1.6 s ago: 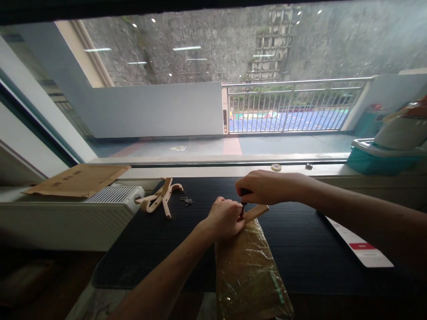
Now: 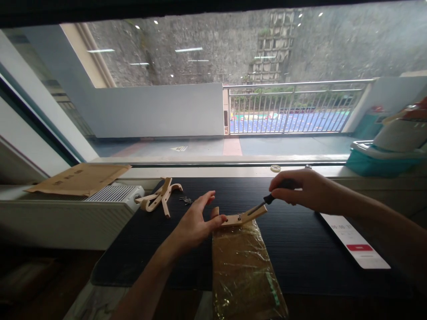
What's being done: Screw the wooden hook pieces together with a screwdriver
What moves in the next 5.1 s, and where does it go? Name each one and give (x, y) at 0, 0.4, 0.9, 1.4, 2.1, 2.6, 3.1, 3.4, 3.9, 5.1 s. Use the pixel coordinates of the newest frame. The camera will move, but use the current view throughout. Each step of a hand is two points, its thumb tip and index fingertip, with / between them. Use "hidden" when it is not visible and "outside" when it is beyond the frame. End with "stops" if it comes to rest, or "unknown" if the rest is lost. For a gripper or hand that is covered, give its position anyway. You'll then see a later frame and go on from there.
black-handled screwdriver: (272, 196) (260, 202) (266, 193) (254, 204) (246, 205) stops
curved wooden hook assembly: (240, 219) (241, 220) (249, 221) stops
left hand: (225, 213)/(217, 191) (232, 235)/(222, 212) (239, 225)/(241, 218) (242, 225)/(240, 227) (243, 221)/(241, 225) stops
right hand: (270, 193)/(269, 194) (268, 200)/(261, 199) (269, 190)/(267, 189) (257, 203)/(254, 206) (249, 208)/(247, 209) (244, 205)/(244, 203) (246, 202)/(247, 201) (245, 201)/(244, 203) (252, 204)/(247, 207) (247, 205)/(240, 203)

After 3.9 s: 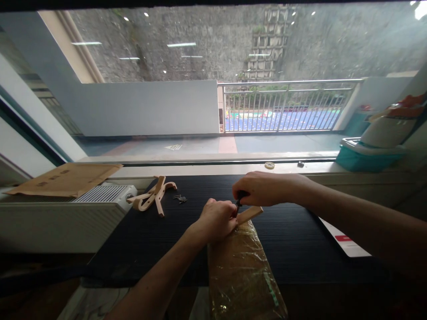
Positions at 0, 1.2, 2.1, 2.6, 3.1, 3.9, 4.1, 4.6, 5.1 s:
right hand: (245, 201)/(241, 204) (240, 202)/(234, 200) (241, 198)/(237, 200) (240, 200)/(234, 200) (241, 199)/(236, 199) (241, 200)/(239, 200) (240, 199)/(239, 198) (238, 195)/(236, 197) (236, 196)/(238, 198)

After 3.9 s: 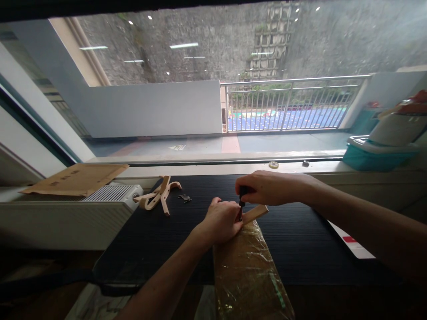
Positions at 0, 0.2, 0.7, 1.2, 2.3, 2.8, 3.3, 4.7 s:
black-handled screwdriver: (242, 200) (242, 199) (241, 199) (240, 199) (242, 199) (242, 200) (243, 199) (264, 214)
right hand: (246, 200)/(243, 200) (244, 199)/(243, 198) (242, 195)/(240, 197) (241, 195)/(242, 198) (242, 195)/(243, 197) (243, 197)/(245, 199) (241, 196)/(243, 198) (265, 216)/(257, 218)

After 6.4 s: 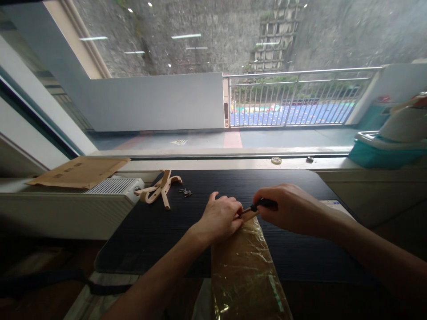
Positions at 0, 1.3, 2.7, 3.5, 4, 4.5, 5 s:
black-handled screwdriver: (259, 205) (240, 200) stops
right hand: (264, 208)/(256, 209) (241, 201)/(240, 199) (248, 199)/(248, 200) (246, 199)/(243, 202) (245, 199)/(250, 201) (246, 196)/(248, 200) (246, 194)/(246, 199)

